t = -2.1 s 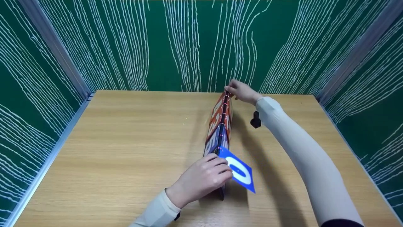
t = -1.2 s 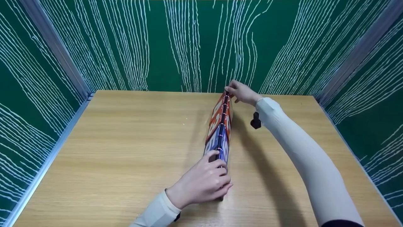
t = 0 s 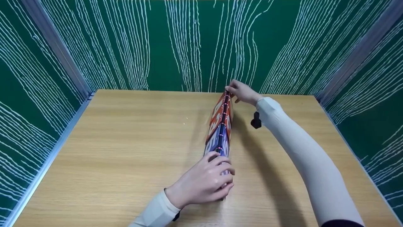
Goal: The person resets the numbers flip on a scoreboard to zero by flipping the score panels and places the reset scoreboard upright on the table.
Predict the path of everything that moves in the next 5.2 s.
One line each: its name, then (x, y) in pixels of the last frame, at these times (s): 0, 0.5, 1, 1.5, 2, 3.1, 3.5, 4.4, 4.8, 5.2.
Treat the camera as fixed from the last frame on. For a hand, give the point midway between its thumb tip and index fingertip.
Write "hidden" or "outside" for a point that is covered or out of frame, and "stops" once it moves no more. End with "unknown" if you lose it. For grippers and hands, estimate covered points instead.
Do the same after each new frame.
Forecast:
blue number card 5/6: (212, 141) (212, 141) (212, 141) (212, 141) (214, 143) (214, 143) (216, 141) (200, 130) (206, 124) (218, 118)
left hand: (240, 181) (230, 156) (219, 144) (219, 145) (218, 145) (220, 149) (216, 147) (191, 129) (190, 119) (220, 115)

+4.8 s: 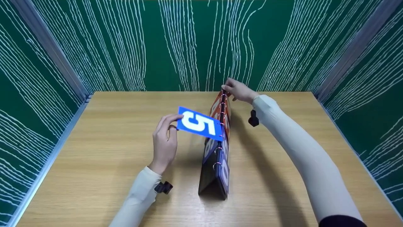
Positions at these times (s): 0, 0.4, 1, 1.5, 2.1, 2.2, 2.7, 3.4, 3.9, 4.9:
blue number card 5/6: (200, 124) (212, 118) (240, 117) (249, 131) (249, 131) (249, 133) (236, 148) (226, 148) (226, 149) (225, 143)
left hand: (187, 120) (216, 114) (238, 129) (239, 138) (239, 138) (238, 138) (236, 141) (238, 143) (237, 142) (219, 140)

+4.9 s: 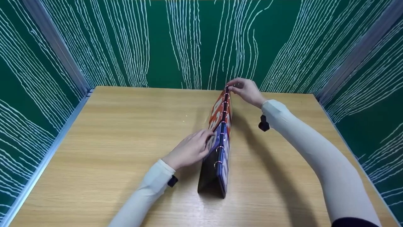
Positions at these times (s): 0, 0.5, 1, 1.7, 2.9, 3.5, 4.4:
left hand: (220, 138) (217, 146) (216, 146) (216, 146) (210, 151) (205, 151) (206, 145)

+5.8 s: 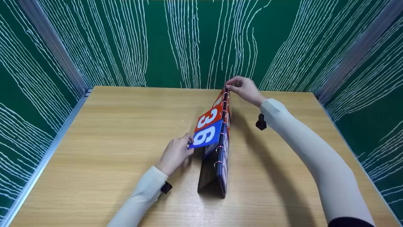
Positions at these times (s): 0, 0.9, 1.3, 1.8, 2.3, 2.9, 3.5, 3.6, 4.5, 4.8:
blue number card 6/7: (206, 136) (206, 133) (205, 134) (207, 135) (209, 137) (209, 138) (209, 138) (209, 138) (204, 132) (202, 128)
left hand: (201, 144) (201, 143) (200, 142) (203, 147) (204, 151) (204, 150) (204, 150) (204, 150) (194, 141) (190, 132)

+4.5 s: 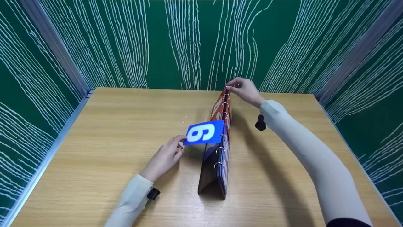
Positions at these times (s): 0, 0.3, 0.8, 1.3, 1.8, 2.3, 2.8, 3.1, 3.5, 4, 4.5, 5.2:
blue number card 6/7: (204, 133) (203, 129) (203, 122) (211, 115) (229, 112) (242, 114) (248, 119) (249, 123) (251, 129) (250, 133) (248, 136) (236, 145)
left hand: (194, 142) (190, 133) (194, 122) (215, 115) (245, 122) (252, 134) (254, 142) (254, 146) (254, 151) (254, 152) (254, 152) (248, 161)

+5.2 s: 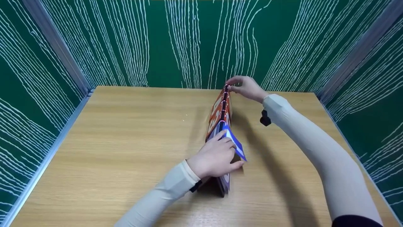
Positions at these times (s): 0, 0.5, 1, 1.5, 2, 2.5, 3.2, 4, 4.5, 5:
blue number card 6/7: (235, 144) (226, 135) (226, 135) (226, 135) (226, 135) (225, 128) (226, 140) stops
left hand: (246, 159) (247, 156) (248, 156) (247, 156) (247, 156) (246, 147) (216, 138) (215, 146) stops

